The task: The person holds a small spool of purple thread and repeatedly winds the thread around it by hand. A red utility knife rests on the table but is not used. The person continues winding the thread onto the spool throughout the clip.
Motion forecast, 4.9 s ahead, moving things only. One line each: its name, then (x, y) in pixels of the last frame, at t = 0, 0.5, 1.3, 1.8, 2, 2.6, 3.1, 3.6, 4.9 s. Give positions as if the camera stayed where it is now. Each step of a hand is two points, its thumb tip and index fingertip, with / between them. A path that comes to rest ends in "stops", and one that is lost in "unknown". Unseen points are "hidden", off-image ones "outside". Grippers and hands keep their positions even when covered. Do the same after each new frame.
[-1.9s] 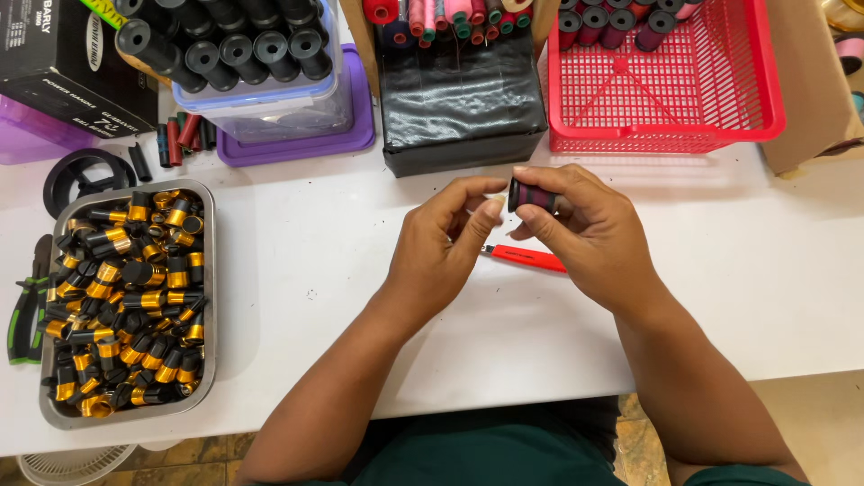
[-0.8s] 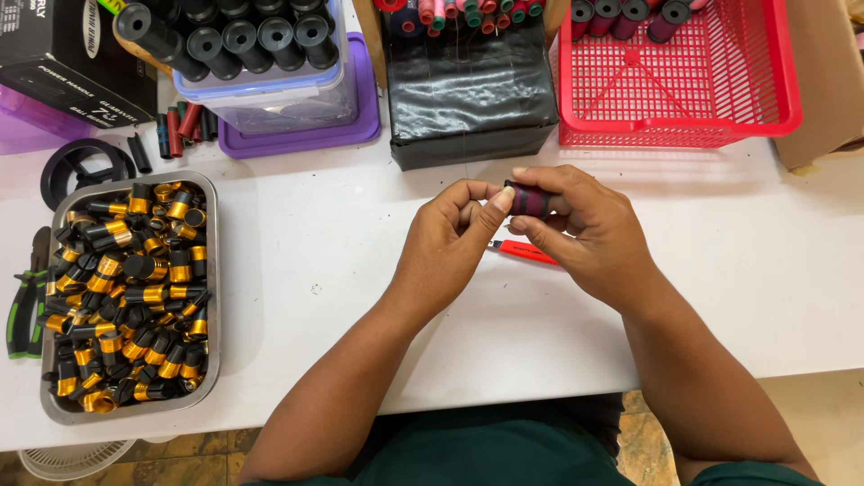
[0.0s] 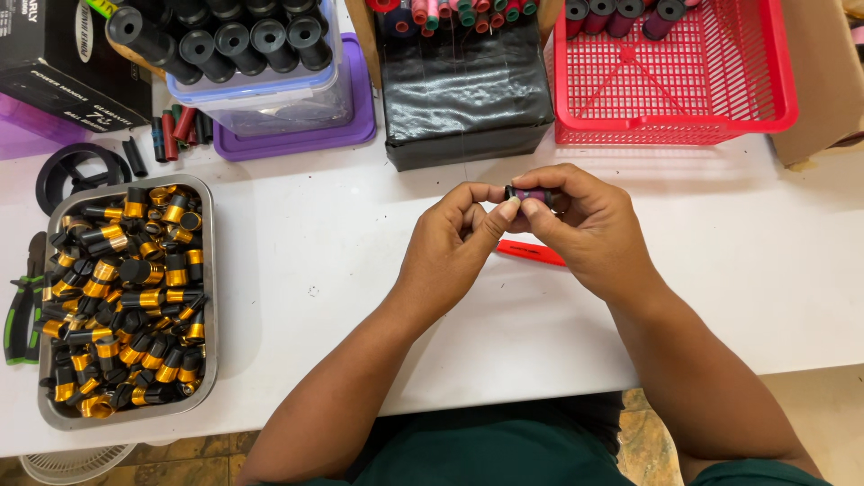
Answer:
left hand: (510, 206)/(507, 200) (502, 199)/(505, 206) (498, 200)/(503, 202) (508, 214)/(508, 184) (509, 220)/(513, 178) (514, 228)/(512, 190) (505, 210)/(502, 196) (499, 209)/(502, 221) (507, 210)/(504, 185)
right hand: (521, 203)/(514, 183) (514, 217)/(511, 179) (520, 219)/(514, 186) (533, 221)/(531, 169) (533, 224)/(528, 172) (540, 218)/(529, 182) (521, 224)/(520, 174) (520, 215)/(529, 175) (528, 205)/(519, 163)

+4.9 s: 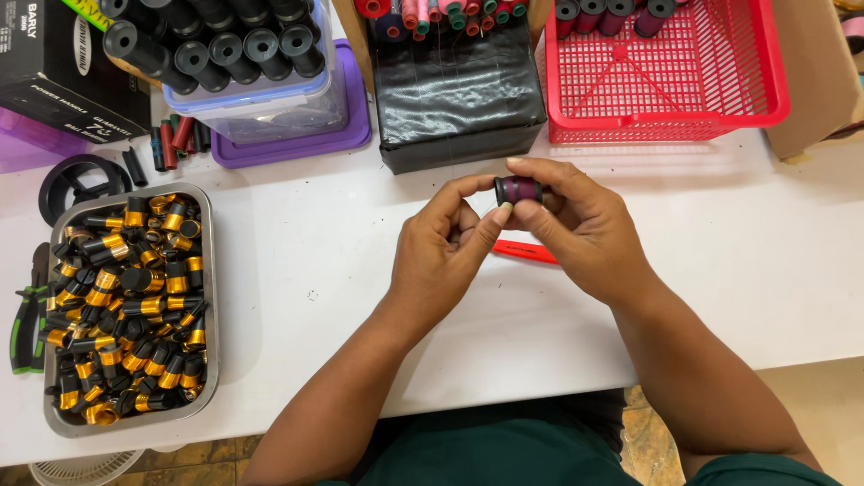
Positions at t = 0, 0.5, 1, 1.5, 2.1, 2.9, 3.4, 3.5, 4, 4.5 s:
black spool with purple thread: (518, 190) (517, 198) (517, 202) (515, 204) (511, 206) stops
left hand: (500, 210)/(496, 185) (495, 212)/(495, 190) (498, 212)/(497, 200) (495, 211)/(496, 204) (489, 205)/(493, 216) (487, 200)/(495, 231) (487, 200)/(495, 233) (483, 199)/(492, 231) (487, 199)/(493, 230) (484, 204)/(487, 227)
right hand: (520, 204)/(511, 163) (514, 217)/(510, 179) (518, 222)/(514, 184) (515, 222)/(508, 185) (507, 229)/(502, 177) (512, 223)/(501, 189) (516, 221)/(507, 197) (516, 228)/(514, 191) (514, 230)/(517, 197) (513, 240)/(517, 166)

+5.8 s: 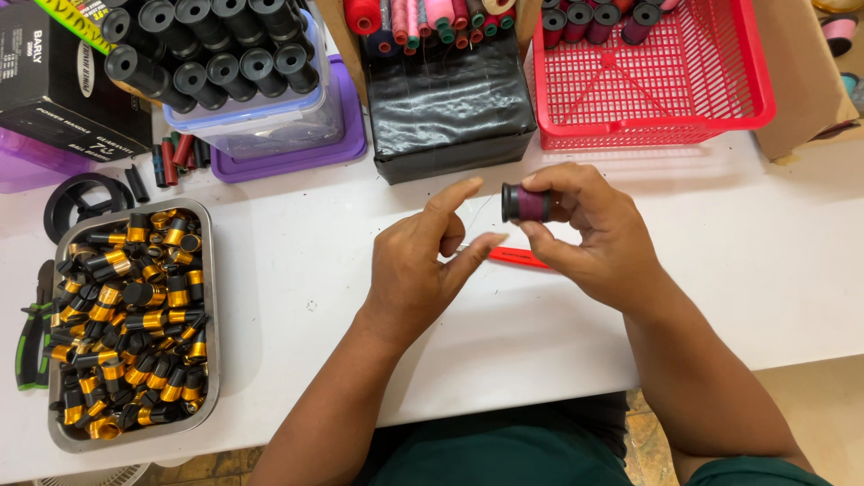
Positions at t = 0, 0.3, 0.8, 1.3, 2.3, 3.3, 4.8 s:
black spool with purple thread: (527, 204) (518, 193) (548, 160) (567, 160) (526, 287) (545, 170) (555, 171)
left hand: (493, 233)/(475, 187) (481, 227)/(480, 231) (497, 236)/(495, 242) (487, 228)/(479, 233) (448, 207)/(452, 203) (455, 258)/(448, 269) (453, 260)/(446, 273)
right hand: (528, 227)/(529, 183) (519, 210)/(520, 176) (542, 185)/(562, 147) (574, 171)/(576, 143) (547, 296)/(524, 267) (542, 191)/(562, 162) (558, 194)/(581, 162)

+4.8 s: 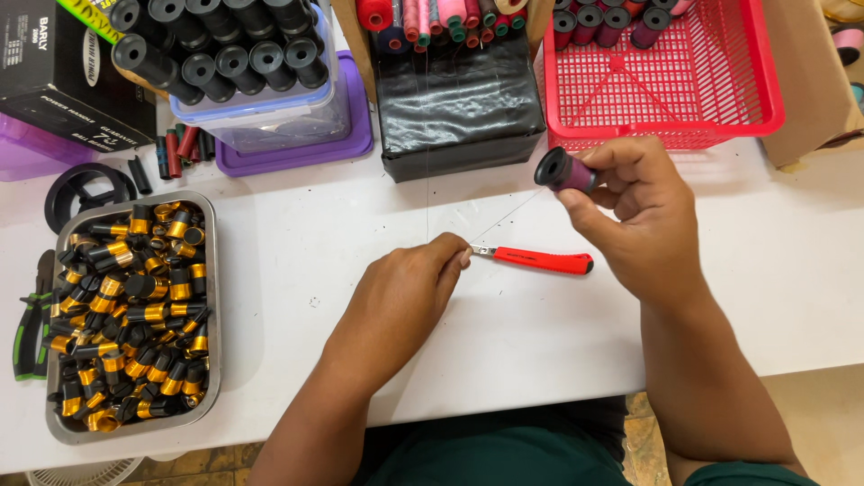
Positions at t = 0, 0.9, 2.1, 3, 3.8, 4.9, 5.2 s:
black spool with purple thread: (566, 173) (530, 217) (562, 229) (564, 163) (566, 196) (569, 162) (580, 156)
left hand: (460, 259)/(453, 272) (410, 214)/(417, 194) (442, 228)/(448, 242) (438, 270)/(452, 256) (441, 234)/(445, 248) (421, 271)/(430, 266) (425, 267)/(431, 275)
right hand: (567, 196)/(591, 164) (527, 237)/(529, 210) (586, 243)/(576, 205) (561, 178)/(578, 157) (585, 207)/(586, 183) (567, 181)/(585, 159) (575, 176)/(594, 152)

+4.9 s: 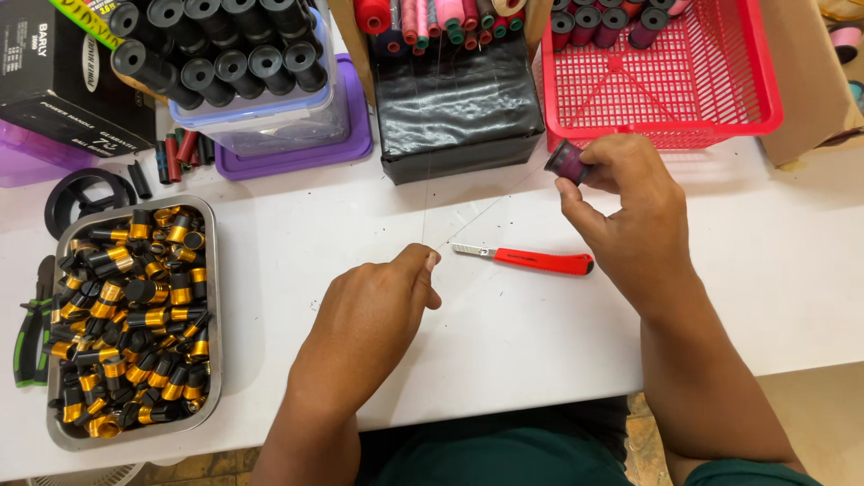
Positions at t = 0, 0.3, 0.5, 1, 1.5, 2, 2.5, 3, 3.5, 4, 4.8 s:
black spool with purple thread: (568, 163) (578, 157) (589, 152) (573, 191) (516, 293) (577, 161) (596, 150) (610, 147) (594, 150) (634, 130) (644, 127)
left hand: (421, 274)/(430, 268) (425, 269)/(431, 278) (426, 271)/(418, 288) (428, 236)/(421, 257) (353, 178)/(374, 162) (407, 266)/(413, 263) (418, 270)/(420, 270) (423, 259)/(421, 270) (352, 206)/(390, 215) (431, 248)/(443, 266) (438, 247)/(445, 262)
right hand: (566, 182)/(583, 160) (574, 177)/(593, 153) (582, 175)/(614, 149) (593, 200)/(604, 177) (530, 308)/(521, 300) (574, 181)/(589, 160) (590, 169)/(612, 152) (601, 167)/(631, 146) (599, 164)/(608, 154) (623, 148)/(654, 125) (633, 146)/(671, 127)

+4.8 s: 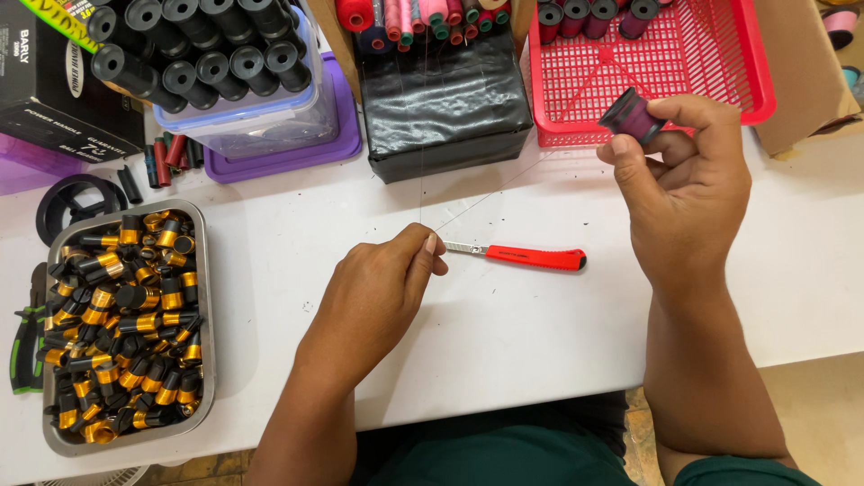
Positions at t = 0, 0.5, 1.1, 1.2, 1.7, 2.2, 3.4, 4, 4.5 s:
black spool with purple thread: (632, 119) (628, 118) (597, 145) (587, 160) (497, 292) (537, 167) (559, 160) (489, 321) (548, 161)
left hand: (426, 246)/(435, 261) (430, 248)/(438, 262) (429, 241)/(435, 258) (424, 239)/(434, 255) (372, 203)/(391, 200) (408, 263)/(420, 258) (430, 243)/(433, 259) (400, 199)/(411, 190) (427, 269)/(435, 263)
right hand: (621, 138)/(659, 118) (617, 144)/(656, 112) (609, 166)/(618, 134) (605, 180)/(608, 146) (515, 306)/(494, 293) (537, 193)/(552, 164) (550, 193)/(590, 156) (509, 333)/(499, 316) (548, 185)/(564, 160)

